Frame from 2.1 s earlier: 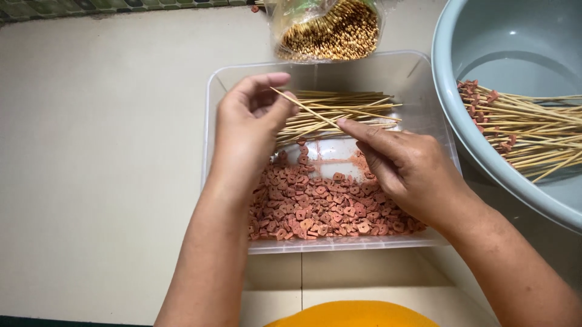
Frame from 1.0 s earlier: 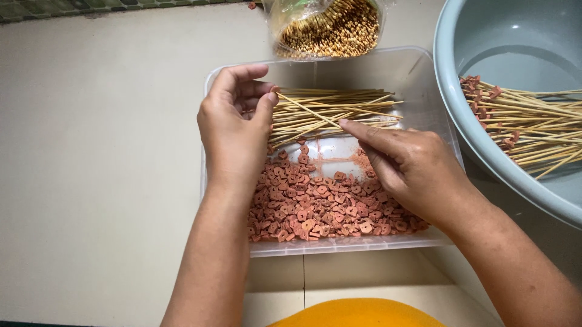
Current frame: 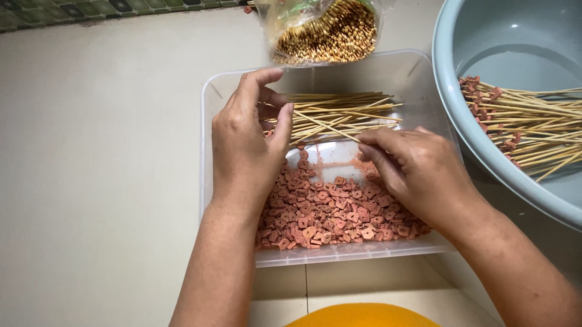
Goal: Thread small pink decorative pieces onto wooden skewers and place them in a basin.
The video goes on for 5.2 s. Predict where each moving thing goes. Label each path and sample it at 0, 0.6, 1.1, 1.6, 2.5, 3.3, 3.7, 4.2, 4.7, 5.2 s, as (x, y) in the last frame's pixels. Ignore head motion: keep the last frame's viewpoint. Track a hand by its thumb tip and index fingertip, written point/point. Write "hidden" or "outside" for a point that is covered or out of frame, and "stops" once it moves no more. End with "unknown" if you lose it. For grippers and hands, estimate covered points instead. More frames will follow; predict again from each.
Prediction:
wooden skewer: (322, 124) (322, 120) (320, 122) (323, 122) (319, 126) (321, 101) hidden hidden hidden hidden
left hand: (285, 107)/(281, 74) (286, 104)/(276, 67) (282, 103)/(274, 72) (286, 105)/(275, 71) (288, 108)/(283, 86) (274, 127)/(296, 99) (265, 121)/(284, 119) (291, 123)/(296, 121) (308, 21)/(309, 21) (306, 27)/(307, 26)
right hand: (364, 151)/(360, 139) (365, 148)/(360, 134) (369, 152)/(359, 137) (365, 152)/(361, 137) (366, 154)/(357, 140) (369, 142)/(359, 112) (370, 147)/(356, 130) (365, 155)/(351, 137) (361, 160)/(347, 148) (364, 159)/(348, 147)

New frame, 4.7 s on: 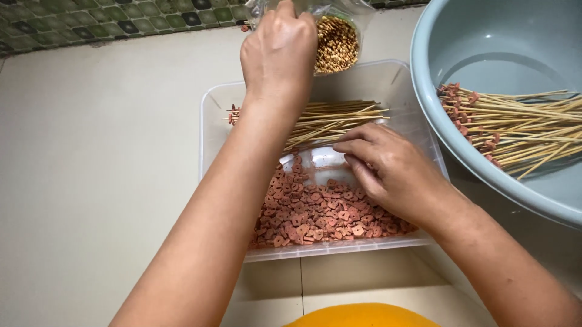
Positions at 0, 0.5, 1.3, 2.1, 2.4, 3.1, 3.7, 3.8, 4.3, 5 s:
wooden skewer: hidden hidden (353, 86) (328, 106) (323, 108) (320, 114) (321, 111) (317, 113) (310, 127) (309, 127)
small pink disc with a hole: hidden hidden hidden hidden hidden hidden (330, 180) (319, 166) (264, 99) (267, 104)
left hand: (296, 36)/(297, 36) (295, 42)/(295, 41) (394, 146)/(402, 146) (372, 234)/(387, 195) (340, 229)/(356, 235) (321, 215)/(343, 210) (328, 180)/(338, 159) (323, 154)/(329, 141) (264, 100)/(262, 90) (269, 108)/(265, 93)
right hand: (348, 161)/(334, 149) (350, 159)/(335, 149) (397, 102)/(371, 103) (366, 135)/(348, 123) (362, 136)/(346, 125) (362, 139)/(346, 130) (363, 140)/(348, 126) (366, 142)/(346, 123) (378, 165)/(328, 126) (378, 166)/(329, 129)

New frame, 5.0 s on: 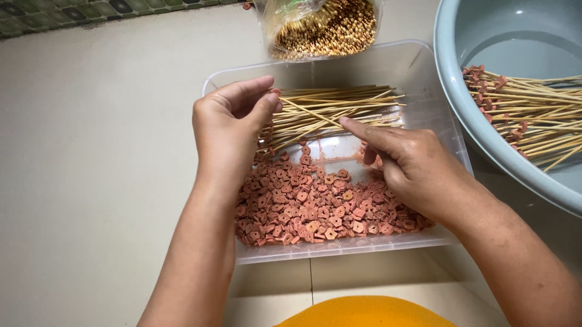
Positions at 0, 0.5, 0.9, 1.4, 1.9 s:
left hand: (277, 97)/(273, 80) (287, 102)/(286, 93) (300, 109)/(289, 86) (274, 111)/(278, 110) (275, 98)/(275, 99)
right hand: (395, 160)/(343, 120) (396, 158)/(342, 118) (392, 158)/(341, 119) (371, 143)/(345, 116) (369, 152)/(344, 129)

